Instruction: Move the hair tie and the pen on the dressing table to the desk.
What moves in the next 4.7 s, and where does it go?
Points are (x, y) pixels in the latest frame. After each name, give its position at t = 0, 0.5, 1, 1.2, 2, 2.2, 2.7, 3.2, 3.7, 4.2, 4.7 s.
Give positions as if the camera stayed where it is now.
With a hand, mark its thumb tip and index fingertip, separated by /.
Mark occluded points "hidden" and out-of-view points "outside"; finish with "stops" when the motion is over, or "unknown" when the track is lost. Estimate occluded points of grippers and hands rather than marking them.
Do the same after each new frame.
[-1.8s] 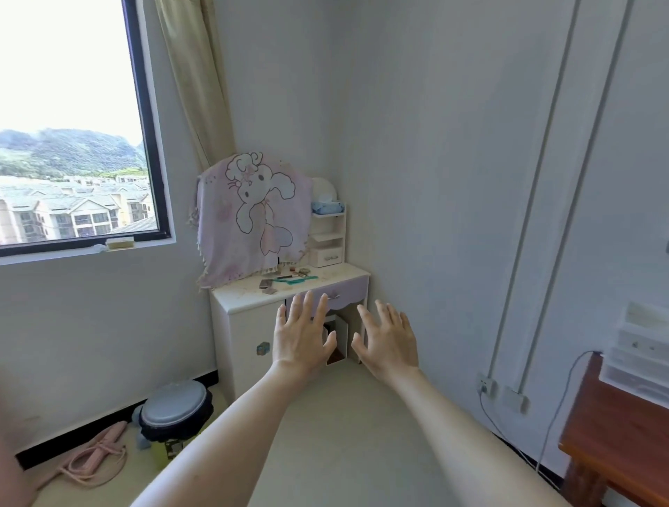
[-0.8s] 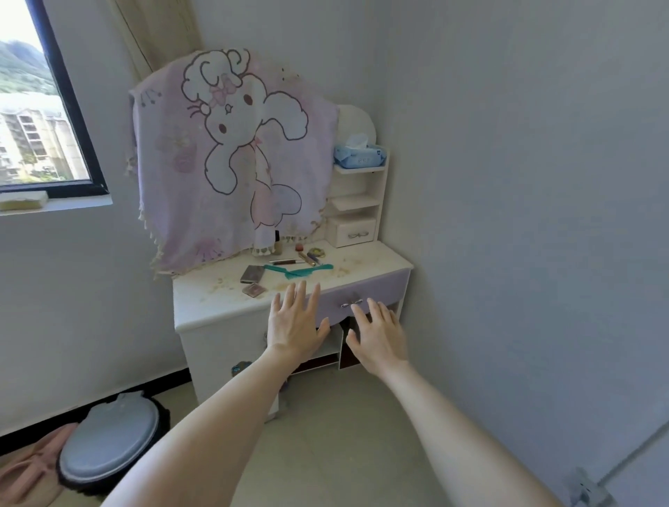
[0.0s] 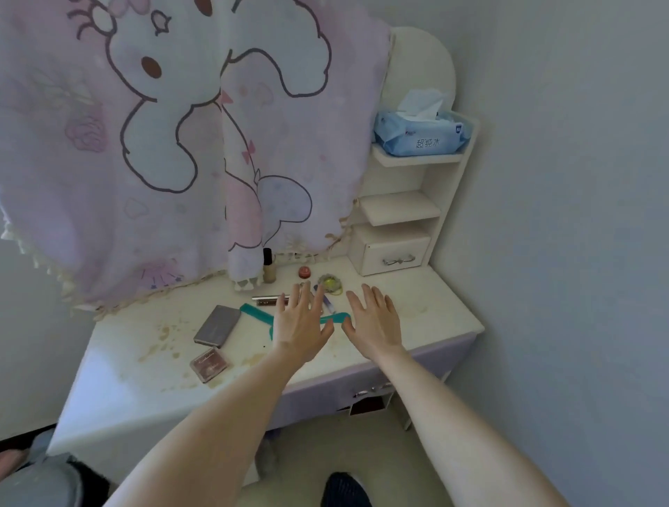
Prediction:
blue and gold pens: (327, 303) (327, 303) (319, 289) (318, 285) (354, 262) (391, 266) outside hidden hidden hidden hidden
beige and yellow hair tie: (330, 283) (330, 283) (323, 287) (324, 283) (363, 271) (402, 278) outside hidden hidden hidden hidden
left hand: (334, 315)/(321, 278) (329, 290)/(314, 268) (325, 295)/(309, 277) (317, 292)/(308, 278) (345, 264)/(347, 256) (382, 265)/(383, 259) outside/(651, 440) unknown
right hand: (345, 314)/(350, 289) (335, 290)/(329, 275) (340, 302)/(330, 290) (341, 302)/(333, 291) (368, 268)/(370, 264) (408, 278)/(410, 278) outside unknown

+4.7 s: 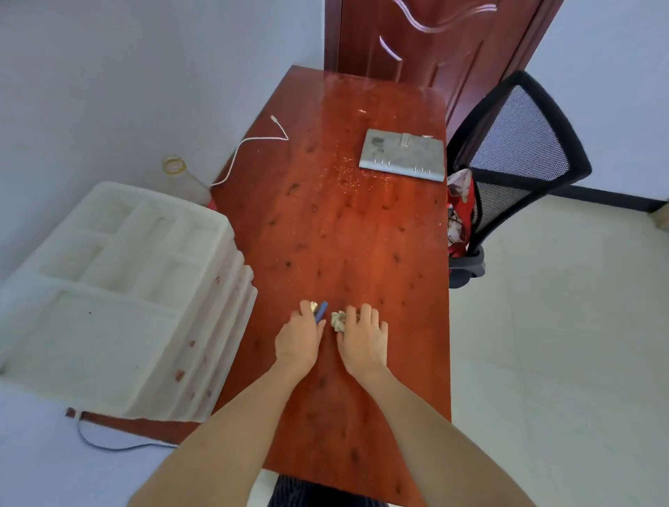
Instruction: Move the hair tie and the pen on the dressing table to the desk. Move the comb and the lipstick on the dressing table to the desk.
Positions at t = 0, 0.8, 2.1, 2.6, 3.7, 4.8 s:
blue and gold pens: (319, 312) (317, 320) (305, 342) stops
beige and yellow hair tie: (339, 321) (334, 329) (345, 336) stops
left hand: (323, 315)/(307, 309) (316, 349)/(310, 320) (325, 291)/(317, 241) unknown
right hand: (340, 350)/(349, 327) (338, 345)/(341, 323) (357, 274)/(365, 229) outside unknown

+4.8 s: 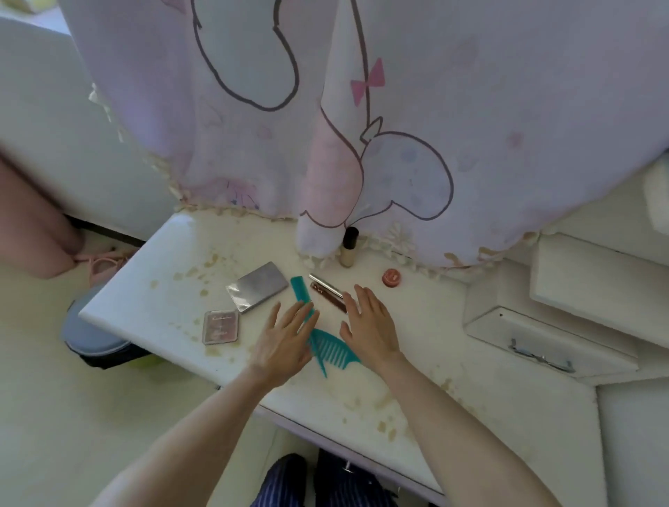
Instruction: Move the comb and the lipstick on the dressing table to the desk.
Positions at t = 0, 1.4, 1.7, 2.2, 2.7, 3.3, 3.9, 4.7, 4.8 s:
teal combs: (325, 343) (348, 344) (348, 335) (377, 286) (436, 378) hidden hidden hidden hidden
silver and brown lipstick tubes: (328, 292) (357, 297) (362, 298) (400, 291) (493, 457) hidden hidden hidden hidden
left hand: (310, 355)/(309, 322) (335, 351)/(341, 330) (311, 346)/(322, 335) (353, 276)/(345, 275) (423, 395)/(424, 355) unknown
right hand: (345, 333)/(351, 303) (380, 326)/(374, 308) (385, 324)/(382, 311) (402, 315)/(410, 303) (491, 467)/(504, 473) unknown

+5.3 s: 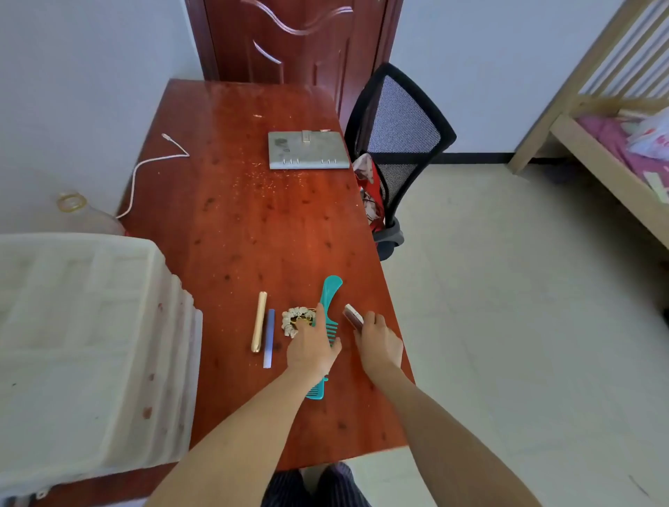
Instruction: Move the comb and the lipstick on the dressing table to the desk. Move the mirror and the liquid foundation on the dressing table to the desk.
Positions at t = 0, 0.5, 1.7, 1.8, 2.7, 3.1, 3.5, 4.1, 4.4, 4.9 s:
teal combs: (328, 326) (335, 300) (312, 326) (305, 334) stops
silver and brown lipstick tubes: (353, 317) (349, 298) (320, 299) (325, 307) stops
left hand: (337, 328)/(316, 296) (343, 305)/(321, 279) (313, 343)/(302, 320) (307, 343)/(296, 319) (300, 354)/(302, 315) (297, 340)/(289, 302) (262, 359)/(220, 310) unknown
right hand: (359, 322)/(366, 319) (357, 314)/(360, 301) (314, 329)/(320, 309) (311, 331)/(318, 311) (320, 333)/(326, 317) (315, 330)/(318, 302) (271, 326)/(257, 283) unknown

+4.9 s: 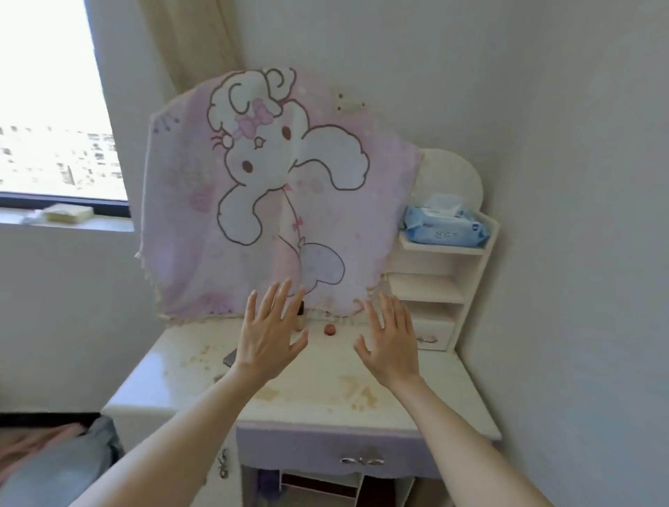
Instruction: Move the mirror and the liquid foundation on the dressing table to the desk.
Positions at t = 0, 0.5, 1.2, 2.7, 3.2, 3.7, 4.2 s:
silver rectangular mirror: (230, 359) (230, 359) (249, 356) (333, 335) (505, 461) hidden hidden
foundation bottle with black cap: (300, 316) (300, 316) (297, 313) (364, 346) outside hidden hidden
left hand: (306, 331)/(298, 293) (236, 359)/(222, 338) (247, 383)/(239, 357) (335, 343)/(327, 323) (502, 479)/(502, 436) unknown
right hand: (360, 337)/(368, 310) (286, 345)/(287, 331) (295, 330)/(305, 319) (355, 353)/(357, 353) outside unknown

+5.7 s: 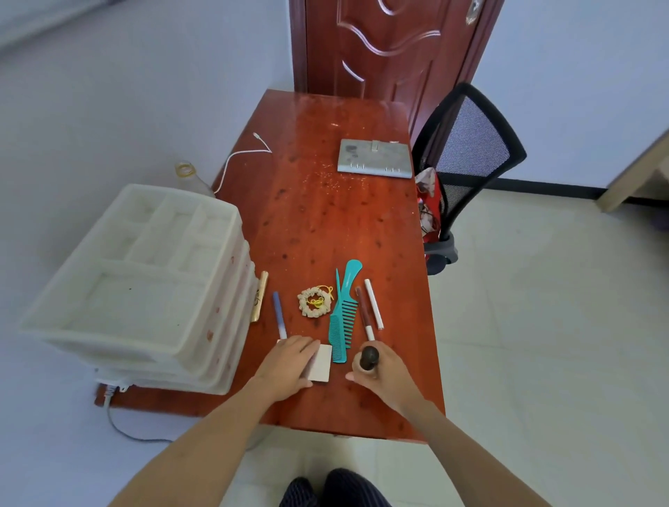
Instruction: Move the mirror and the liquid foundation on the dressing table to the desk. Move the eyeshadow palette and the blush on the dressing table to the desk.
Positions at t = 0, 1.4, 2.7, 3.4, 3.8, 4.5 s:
left hand: (317, 375)/(322, 332) (332, 372)/(317, 324) unknown
right hand: (344, 371)/(356, 352) (354, 374)/(368, 324) unknown

